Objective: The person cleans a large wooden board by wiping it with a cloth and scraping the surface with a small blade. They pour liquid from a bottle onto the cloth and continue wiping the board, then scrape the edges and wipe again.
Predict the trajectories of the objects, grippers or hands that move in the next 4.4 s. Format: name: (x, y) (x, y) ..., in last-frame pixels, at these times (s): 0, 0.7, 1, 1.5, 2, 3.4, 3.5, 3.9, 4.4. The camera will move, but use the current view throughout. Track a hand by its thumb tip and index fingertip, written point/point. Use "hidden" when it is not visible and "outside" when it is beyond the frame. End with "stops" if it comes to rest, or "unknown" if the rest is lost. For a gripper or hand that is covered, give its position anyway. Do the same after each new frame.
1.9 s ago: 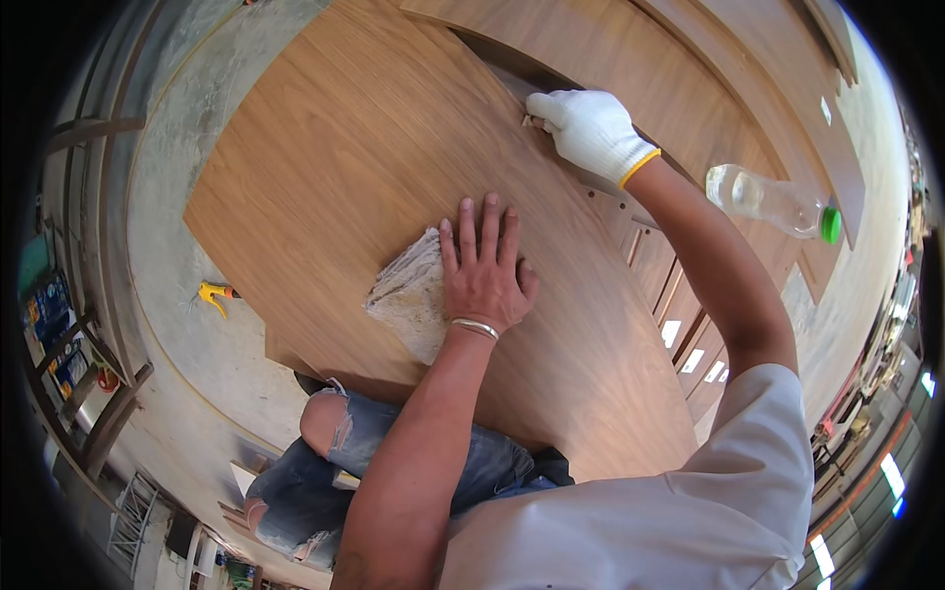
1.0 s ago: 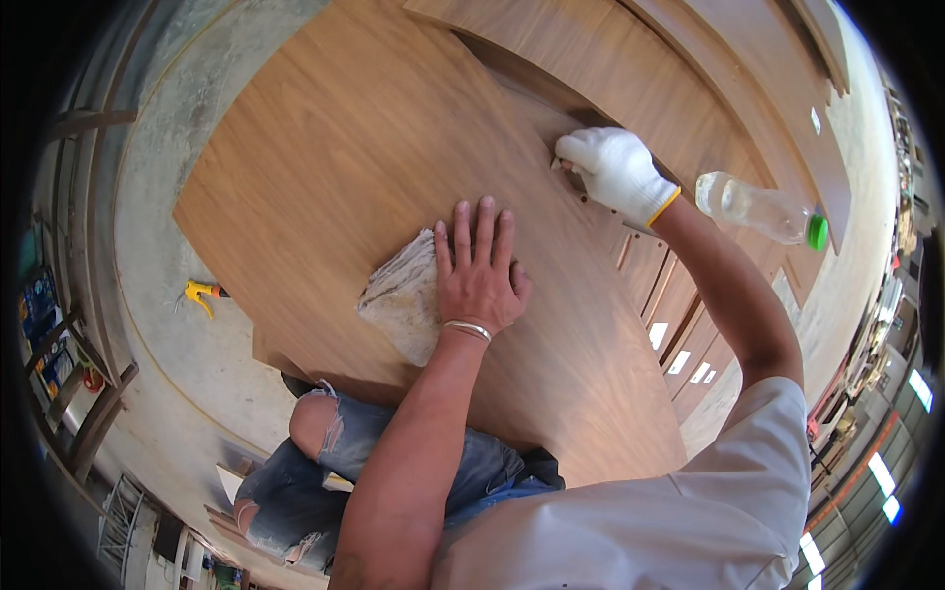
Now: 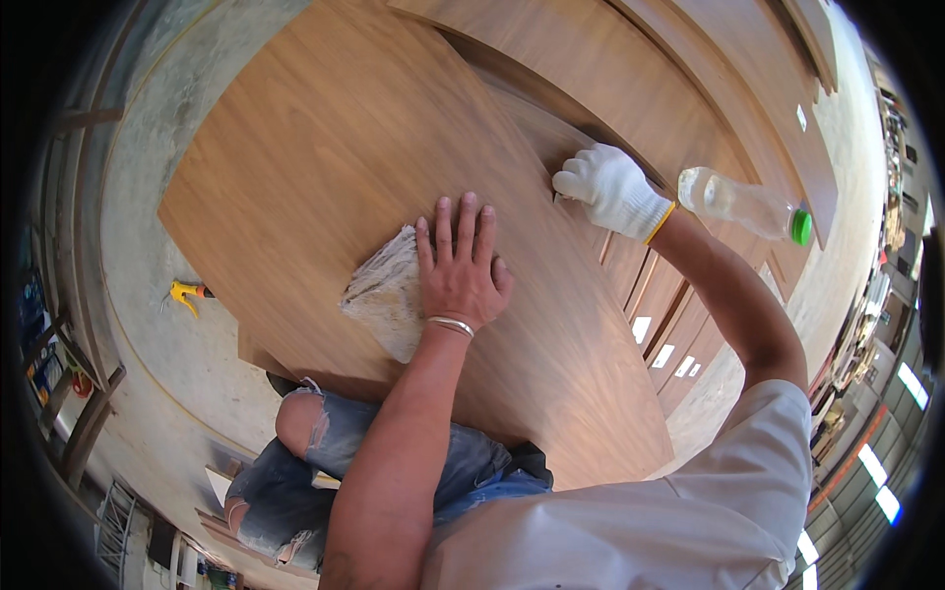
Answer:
small metal scraper blade: (557, 196) (583, 253) (597, 279) (621, 333) (633, 362) (602, 285) (605, 295) (622, 338) (630, 358)
right hand: (575, 194)/(568, 193) (596, 254)/(597, 248) (609, 277)/(615, 277) (632, 334)/(631, 330) (643, 362)/(643, 360) (616, 286)/(620, 284) (618, 294)/(623, 292) (634, 336)/(633, 332) (640, 356)/(641, 355)

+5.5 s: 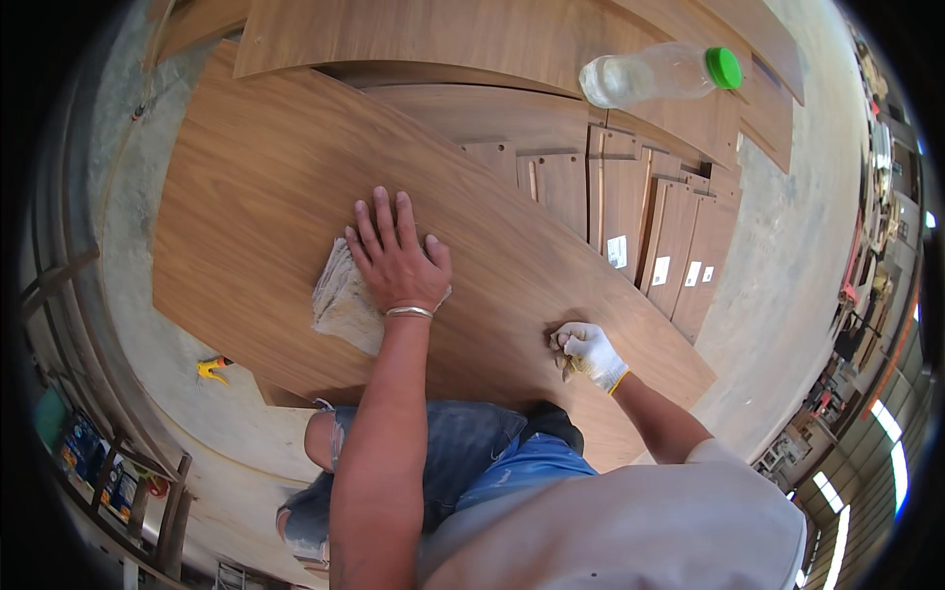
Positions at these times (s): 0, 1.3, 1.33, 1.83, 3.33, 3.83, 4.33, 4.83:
small metal scraper blade: (557, 345) (543, 311) (545, 311) (524, 361) (574, 349) (599, 318) (606, 315) (609, 323)
large wooden board: (411, 265) (459, 276) (464, 275) (479, 280) (461, 269) stops
left hand: (428, 237)/(401, 191) (499, 193)/(527, 163) (508, 193)/(533, 162) (458, 207)/(474, 174) (616, 276)/(642, 258) (586, 255)/(615, 246) (570, 256)/(583, 229) (569, 279)/(586, 250)
right hand: (559, 341)/(553, 342) (549, 309)/(544, 317) (550, 310)/(545, 316) (527, 362)/(521, 360) (580, 349)/(571, 346) (599, 323)/(602, 314) (608, 318)/(609, 308) (613, 327)/(612, 316)

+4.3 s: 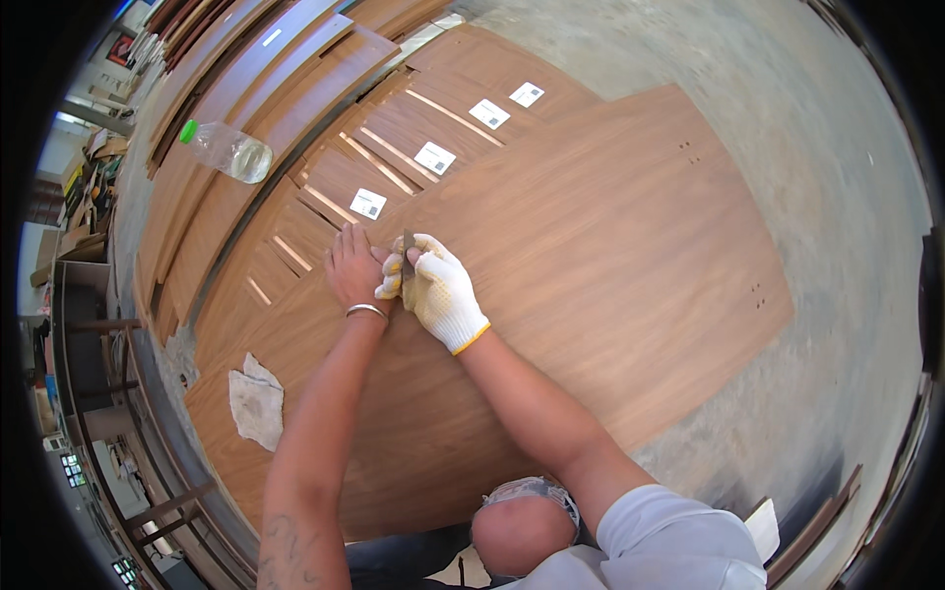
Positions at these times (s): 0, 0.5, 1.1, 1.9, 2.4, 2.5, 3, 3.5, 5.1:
small metal scraper blade: (408, 248) (416, 250) (421, 239) (397, 246) (332, 246) (332, 259) (339, 256) (334, 256) (349, 248)
left hand: (375, 246)/(356, 222) (388, 261)/(360, 230) (379, 273)/(345, 242) (347, 290)/(308, 274) stops
right hand: (412, 248)/(402, 241) (424, 249)/(411, 242) (431, 240)/(416, 234) (400, 241)/(389, 233) (327, 238)/(327, 238) (328, 249)/(326, 251) (335, 244)/(333, 246) (331, 247)/(331, 248) (345, 239)/(345, 238)

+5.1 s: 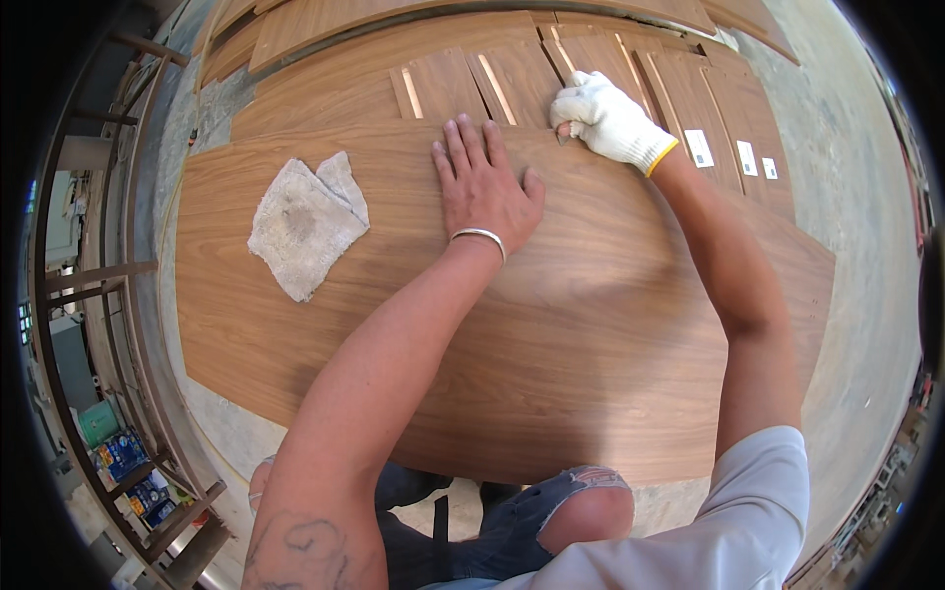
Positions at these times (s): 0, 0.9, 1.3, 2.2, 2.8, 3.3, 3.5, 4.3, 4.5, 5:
small metal scraper blade: (563, 139) (556, 132) (570, 136) (558, 135) (558, 133) (564, 130) (592, 139) (635, 152) (666, 155) (740, 233)
right hand: (564, 128)/(569, 128) (560, 124)/(563, 122) (573, 125)/(577, 125) (565, 124)/(570, 127) (564, 123)/(568, 123) (573, 121)/(574, 121) (600, 130)/(601, 129) (640, 142)/(643, 145) (672, 147)/(674, 146) (744, 232)/(740, 228)

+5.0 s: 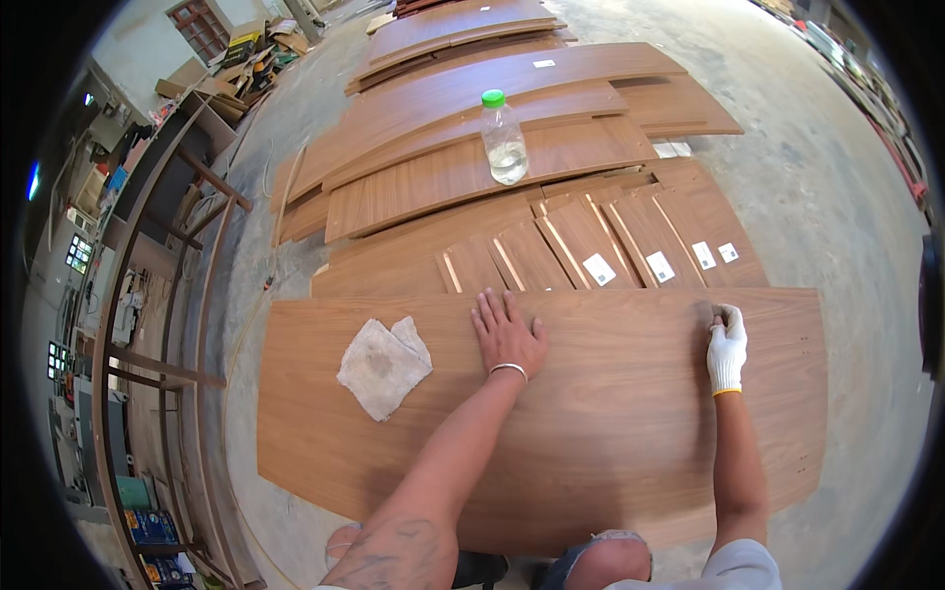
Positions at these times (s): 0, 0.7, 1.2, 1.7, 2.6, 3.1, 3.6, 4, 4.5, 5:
small metal scraper blade: (715, 317) (768, 297) (785, 299) (779, 297) (768, 286) (770, 283) (755, 285) (745, 282) (722, 279) (692, 276)
right hand: (718, 314)/(714, 314) (771, 306)/(769, 290) (784, 301)/(782, 292) (781, 299)/(785, 305) (770, 288)/(773, 292) (769, 286)/(771, 289) (758, 289)/(761, 293) (747, 286)/(750, 290) (725, 284)/(728, 285) (694, 279)/(699, 281)

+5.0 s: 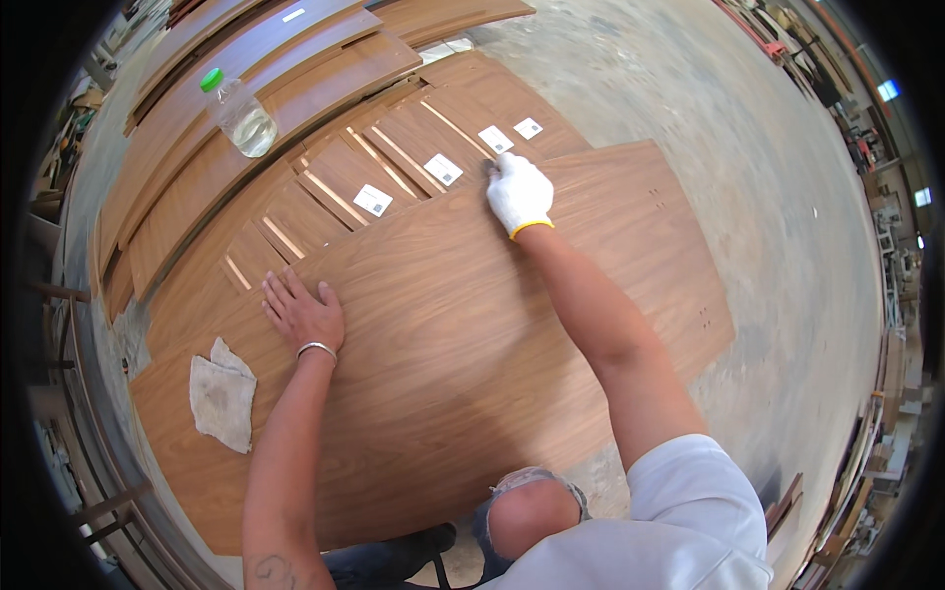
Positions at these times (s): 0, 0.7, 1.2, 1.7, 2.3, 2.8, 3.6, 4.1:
small metal scraper blade: (490, 167) (562, 158) (456, 176) (470, 179) (487, 177) (441, 186) stops
right hand: (494, 169)/(502, 169) (565, 162)/(572, 165) (463, 179)/(470, 176) (475, 185)/(483, 184) (490, 184)/(499, 183) (442, 197)/(450, 191) stops

